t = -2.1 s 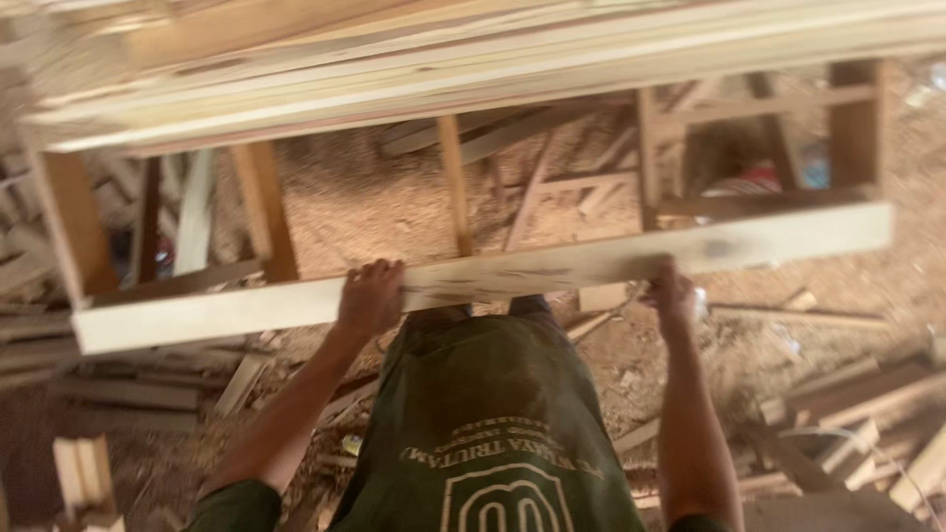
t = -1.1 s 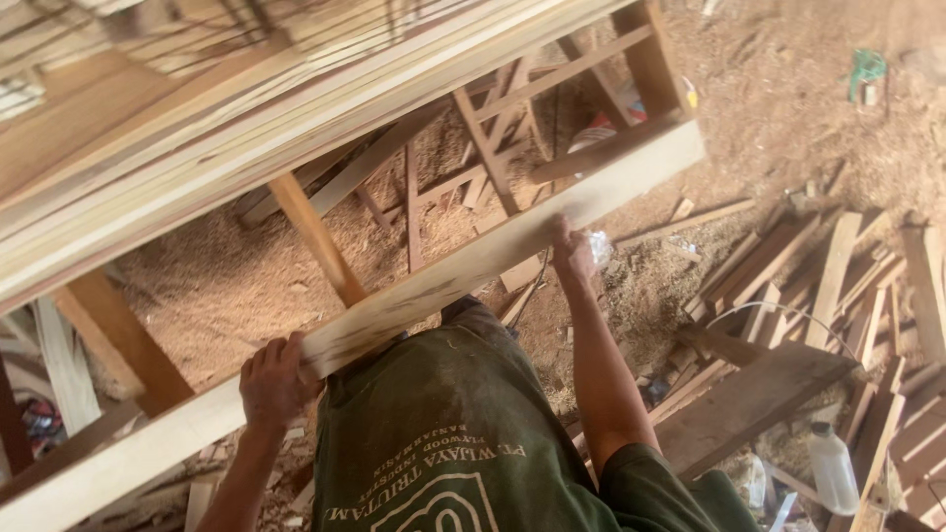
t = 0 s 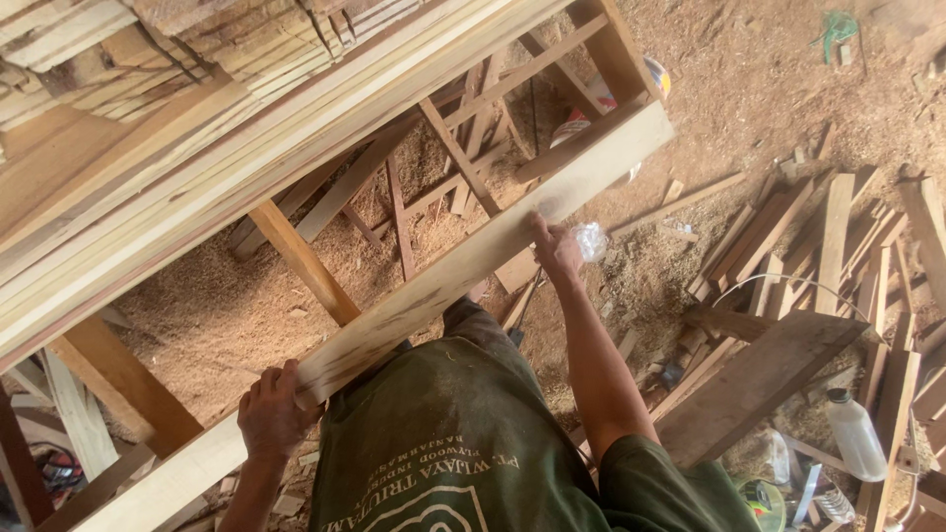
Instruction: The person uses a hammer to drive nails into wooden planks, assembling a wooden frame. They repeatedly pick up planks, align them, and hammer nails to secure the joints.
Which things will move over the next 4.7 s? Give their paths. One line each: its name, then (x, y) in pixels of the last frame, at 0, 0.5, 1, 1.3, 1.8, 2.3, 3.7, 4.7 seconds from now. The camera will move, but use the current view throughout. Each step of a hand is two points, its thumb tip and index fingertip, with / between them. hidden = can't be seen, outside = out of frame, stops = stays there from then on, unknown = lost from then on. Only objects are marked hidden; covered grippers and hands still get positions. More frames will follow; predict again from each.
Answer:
long pale plank with a knot: (384, 328) (388, 322) (386, 321) (386, 320) (380, 324) (379, 319) (314, 264) (336, 256)
left hand: (316, 404)/(291, 362) (309, 387)/(289, 359) (300, 388)/(291, 358) (304, 381)/(293, 353) (338, 393)/(307, 342) (353, 374)/(323, 329) (273, 337)/(226, 291) (646, 283)/(616, 187)
right hand: (534, 209)/(531, 232) (607, 235)/(585, 245) (616, 245)/(588, 237) (588, 202)/(569, 203) (551, 216)/(568, 221) (509, 234)/(545, 225) outside (590, 358)/(583, 311)

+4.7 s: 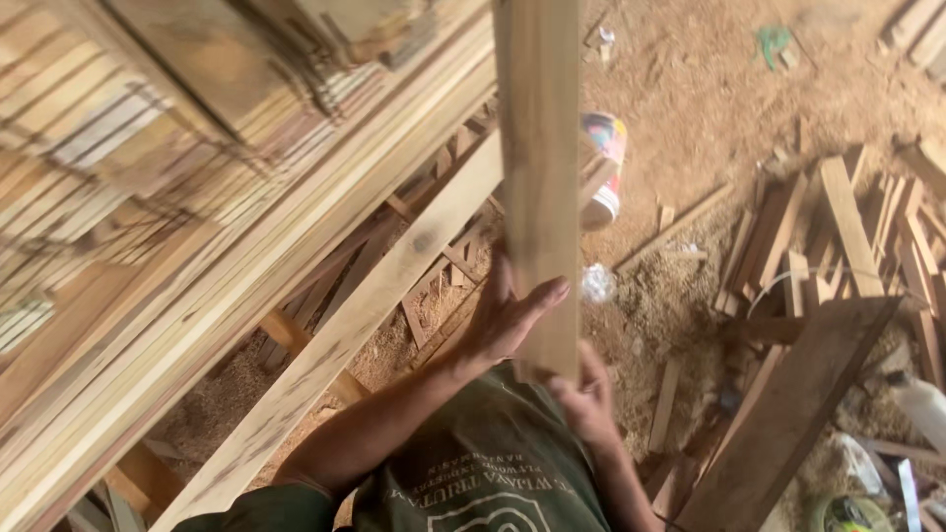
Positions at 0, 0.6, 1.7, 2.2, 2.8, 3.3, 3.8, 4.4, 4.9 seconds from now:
short slotted wooden board: (538, 170) (548, 241) (555, 201) (535, 218) (537, 226) (543, 228) (545, 232) (542, 238) (544, 239)
left hand: (556, 293)/(524, 223) (537, 298)/(507, 262) (530, 270)/(511, 216) (491, 322)/(450, 267) (488, 317)/(455, 284) (482, 330)/(471, 282) (488, 326)/(473, 282) (483, 331)/(474, 278) (484, 334)/(476, 277)
right hand: (559, 381)/(553, 341) (561, 244)/(578, 225) (551, 213)/(558, 210) (549, 211)/(558, 212) (552, 218)/(562, 223) (519, 254)/(553, 240) (501, 291)/(532, 266) (554, 409)/(552, 407) (547, 493)/(543, 501)

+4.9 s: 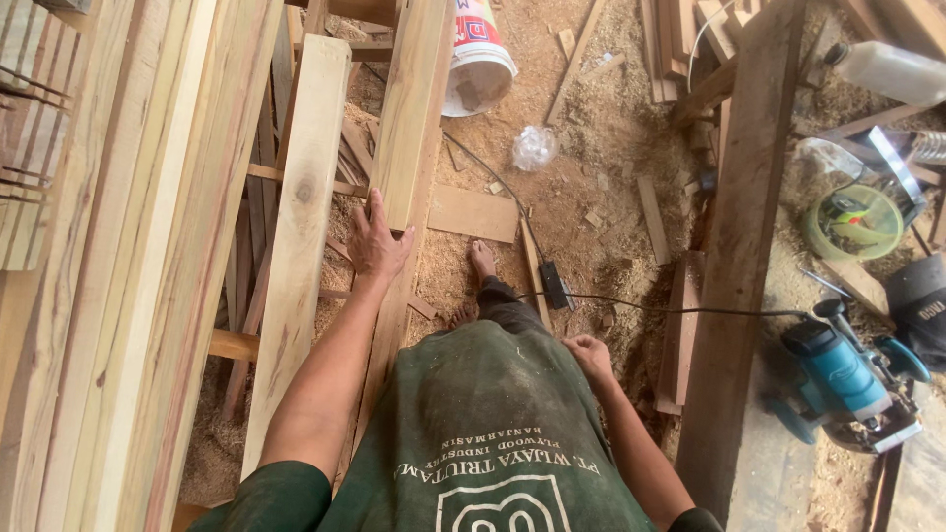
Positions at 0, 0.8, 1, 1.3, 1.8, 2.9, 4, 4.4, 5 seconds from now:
short slotted wooden board: (409, 100) (409, 100) (410, 98) (411, 100) (402, 156) (437, 116) (413, 86) (412, 88) (406, 98)
left hand: (415, 228)/(370, 178) (423, 203)/(368, 149) (422, 200)/(370, 141) (423, 207)/(379, 140) (389, 248)/(368, 200) (441, 228)/(392, 178) (427, 190)/(371, 153) (423, 198)/(368, 147) (417, 232)/(377, 169)
right hand: (559, 335)/(560, 344) (540, 358)/(544, 359) (540, 359)/(542, 360) (551, 360)/(554, 359) (437, 246)/(450, 196) (449, 94)/(463, 84) (400, 80)/(436, 60) (414, 108)/(431, 86) (402, 142)/(424, 125)

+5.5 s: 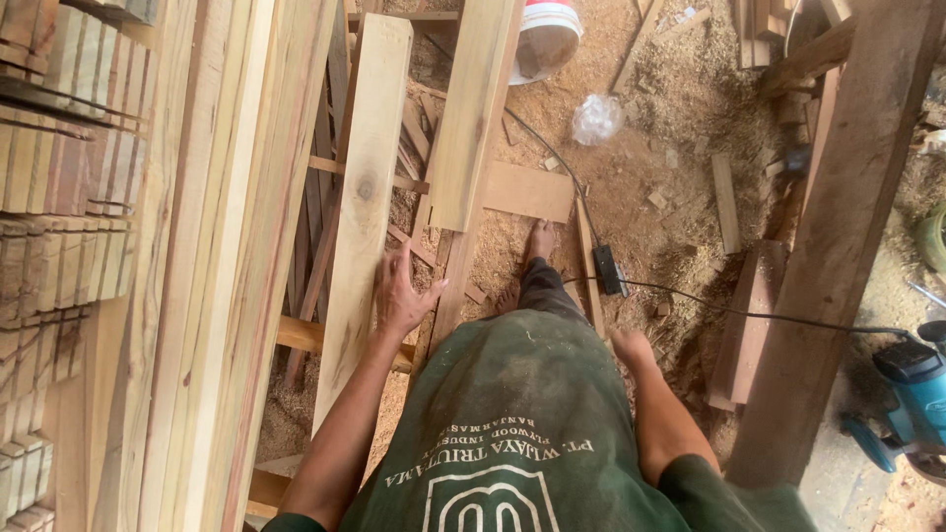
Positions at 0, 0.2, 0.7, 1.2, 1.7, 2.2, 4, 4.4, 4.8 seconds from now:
short slotted wooden board: (473, 98) (473, 98) (477, 83) (467, 133) (523, 214) (554, 173) hidden hidden hidden
left hand: (447, 280)/(405, 232) (449, 271)/(404, 225) (479, 211)/(441, 151) (406, 242)/(433, 215) (405, 329)/(476, 319) (426, 344)/(464, 271) unknown
right hand: (602, 319)/(608, 333) (614, 378)/(612, 380) (599, 299)/(602, 288) (603, 312)/(600, 307) (534, 234)/(525, 221) (568, 145)/(499, 142) (621, 348)/(620, 352) (594, 300)/(595, 300) (503, 260)/(499, 252)

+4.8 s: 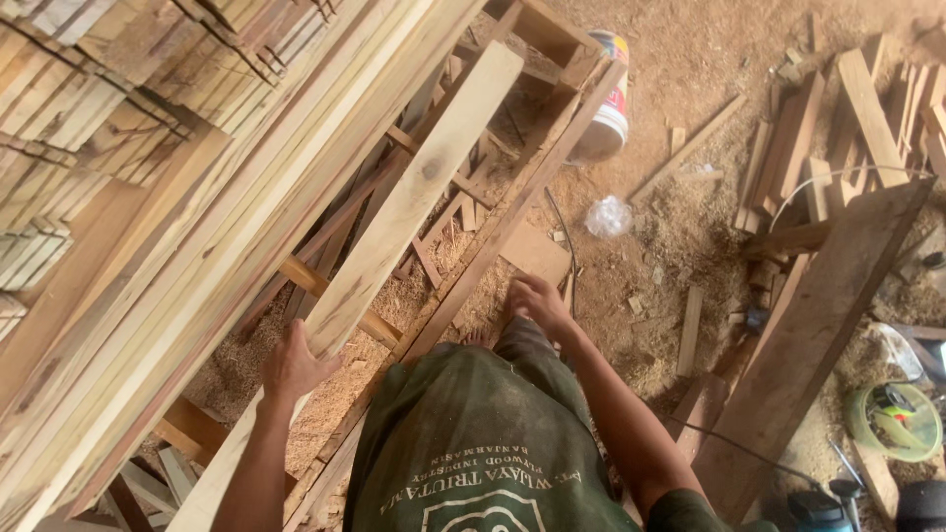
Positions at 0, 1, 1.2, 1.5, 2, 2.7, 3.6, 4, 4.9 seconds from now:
long pale plank with a knot: (347, 299) (433, 318) (433, 317) (434, 312) (419, 311) (427, 312) (395, 331) (421, 337) (448, 308)
black power cord: (717, 436) (717, 436) (717, 436) (717, 436) (717, 436) (717, 436) (717, 436) (717, 436) (724, 487)
left hand: (338, 360)/(304, 332) (434, 371)/(399, 341) (430, 369)/(399, 337) (436, 364)/(398, 339) (426, 352)/(396, 314) (426, 345)/(400, 302) (408, 344)/(377, 293) (435, 342)/(406, 301) (663, 485)/(655, 459)
right hand: (516, 285)/(512, 279) (515, 224)/(548, 207) (506, 216)/(543, 199) (500, 212)/(539, 194) (507, 198)/(536, 178) (534, 291)/(545, 279) outside (665, 468)/(674, 464) (735, 473)/(728, 490)

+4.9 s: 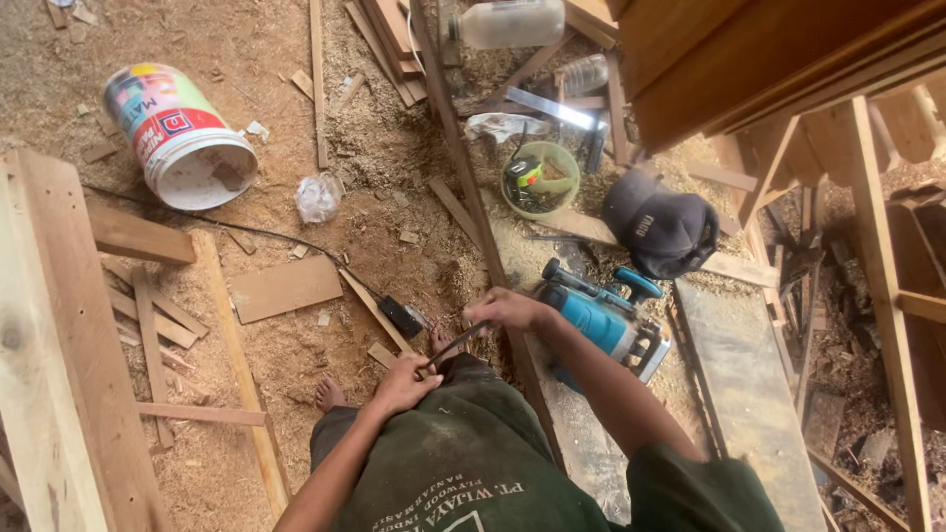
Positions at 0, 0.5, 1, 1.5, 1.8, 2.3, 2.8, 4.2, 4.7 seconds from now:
small clear plastic bottle: (584, 74) (584, 74) (589, 85) (596, 99) (465, 195) (222, 294) (198, 327) (20, 365) (54, 348)
black power cord: (455, 343) (390, 375) (482, 303) (482, 303) (482, 303) (482, 303) (482, 303) (482, 303) hidden
left hand: (443, 377)/(430, 361) (334, 381)/(335, 393) (356, 352)/(351, 362) (364, 372)/(349, 363) (371, 321)/(363, 299) (207, 337)/(181, 309) (14, 317)/(98, 307) outside outside
right hand: (471, 315)/(482, 331) (572, 221)/(565, 216) (563, 109)/(571, 52) (580, 103)/(606, 84) (448, 208)/(477, 169) (267, 296)/(277, 243) (200, 360)/(211, 297) (94, 383)/(99, 321) (103, 352)/(95, 295)

